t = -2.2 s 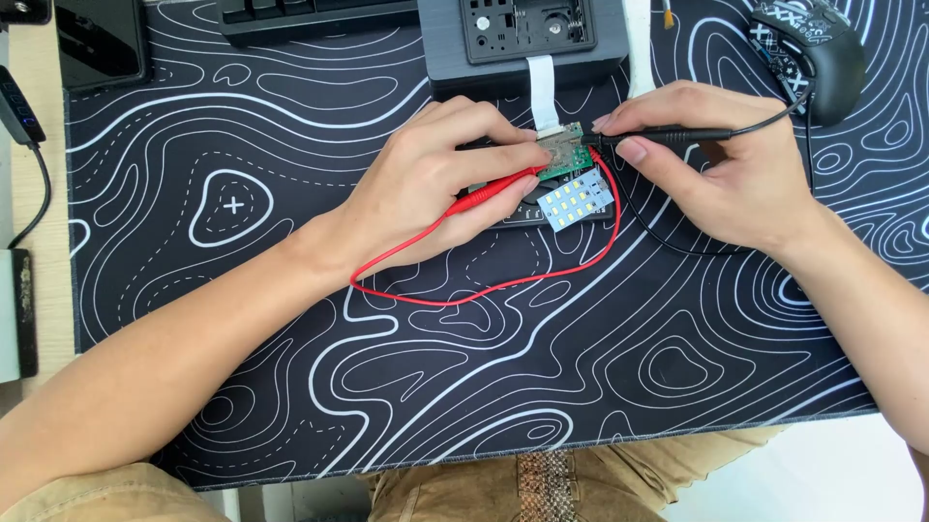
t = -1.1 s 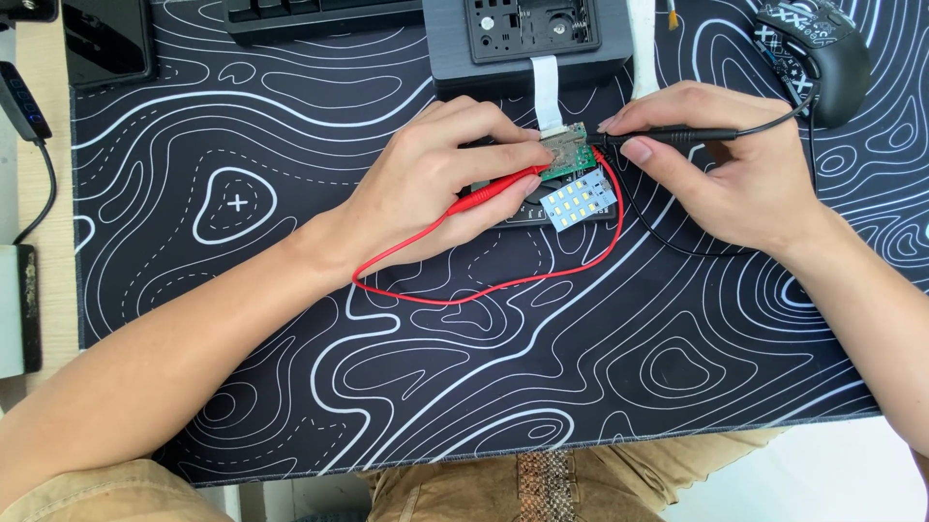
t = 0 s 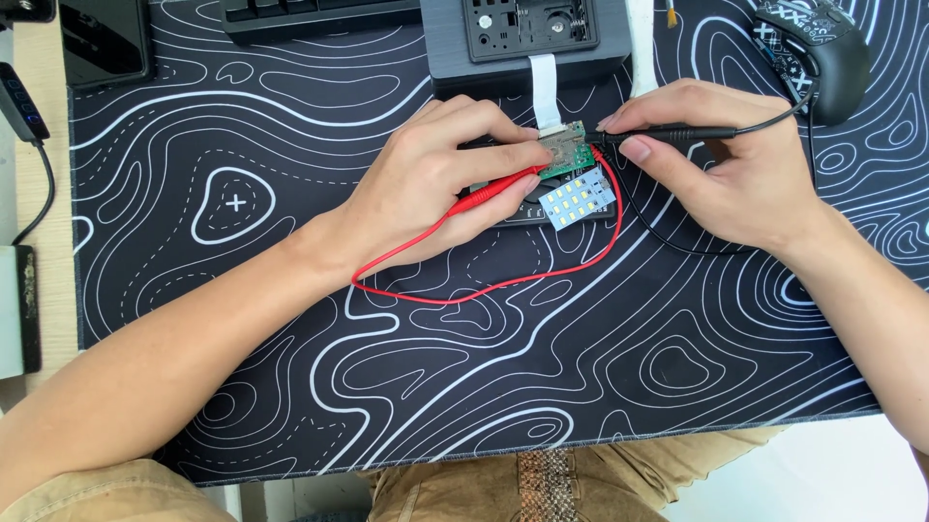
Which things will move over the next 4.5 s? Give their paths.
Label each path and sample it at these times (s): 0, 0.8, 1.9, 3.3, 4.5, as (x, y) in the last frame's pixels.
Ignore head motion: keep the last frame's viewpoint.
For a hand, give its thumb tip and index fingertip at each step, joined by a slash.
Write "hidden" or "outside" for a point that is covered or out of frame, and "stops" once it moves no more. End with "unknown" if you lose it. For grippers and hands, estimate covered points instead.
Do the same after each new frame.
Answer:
right hand: (627, 139)/(615, 124) (623, 146)/(611, 132) (618, 155)/(605, 141) stops

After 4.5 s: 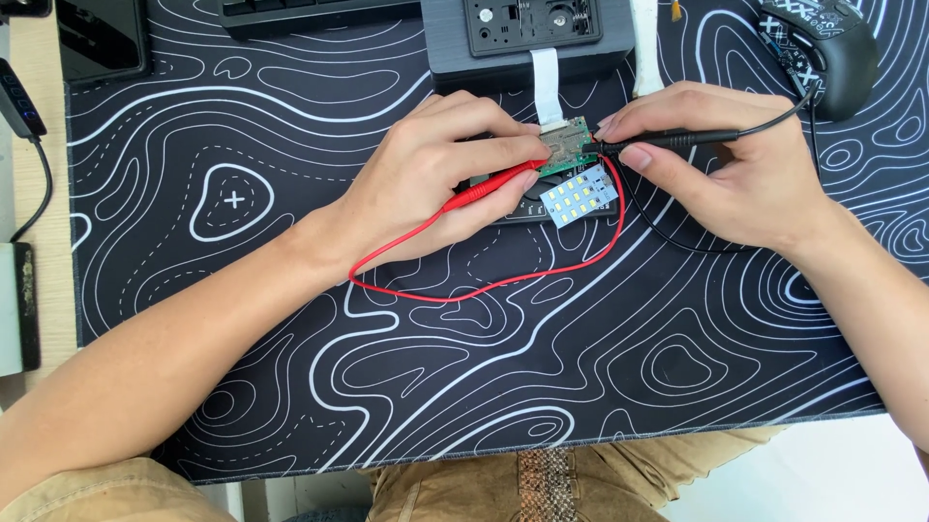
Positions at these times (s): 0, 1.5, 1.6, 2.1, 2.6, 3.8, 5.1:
right hand: (624, 148)/(610, 134) (625, 149)/(611, 135) (625, 149)/(611, 135) (624, 150)/(613, 135) (624, 158)/(615, 158) (616, 162)/(606, 157) (619, 160)/(608, 156)

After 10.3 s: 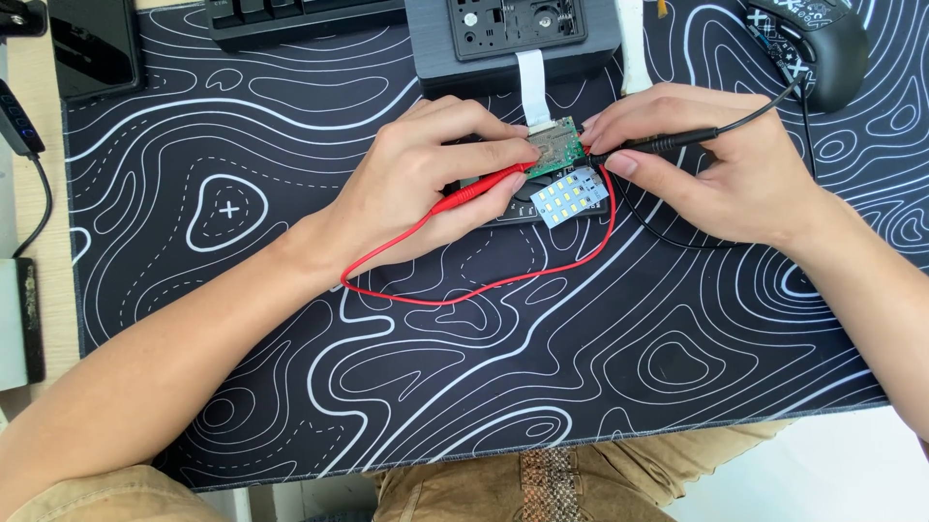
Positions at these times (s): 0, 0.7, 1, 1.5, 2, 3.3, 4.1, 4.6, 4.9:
black test probe: (655, 144) (655, 142) (655, 143) (654, 142) (654, 142) hidden (684, 92) (696, 84) (673, 87)

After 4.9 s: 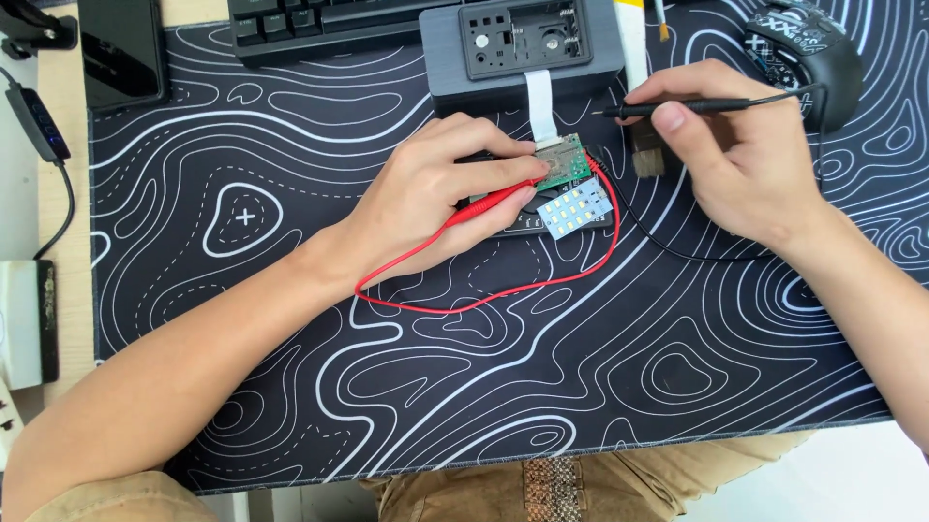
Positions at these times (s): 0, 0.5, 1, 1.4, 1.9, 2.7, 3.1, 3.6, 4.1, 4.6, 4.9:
black test probe: (676, 107) (659, 155) (655, 151) (658, 151) (661, 152) (661, 150) (661, 149) (662, 146) stops
right hand: (662, 105)/(634, 98) (621, 165)/(606, 145) (614, 163)/(600, 148) (618, 159)/(604, 151) (617, 161)/(606, 153) (618, 157)/(606, 147) (619, 156)/(606, 147) (624, 151)/(609, 141) stops

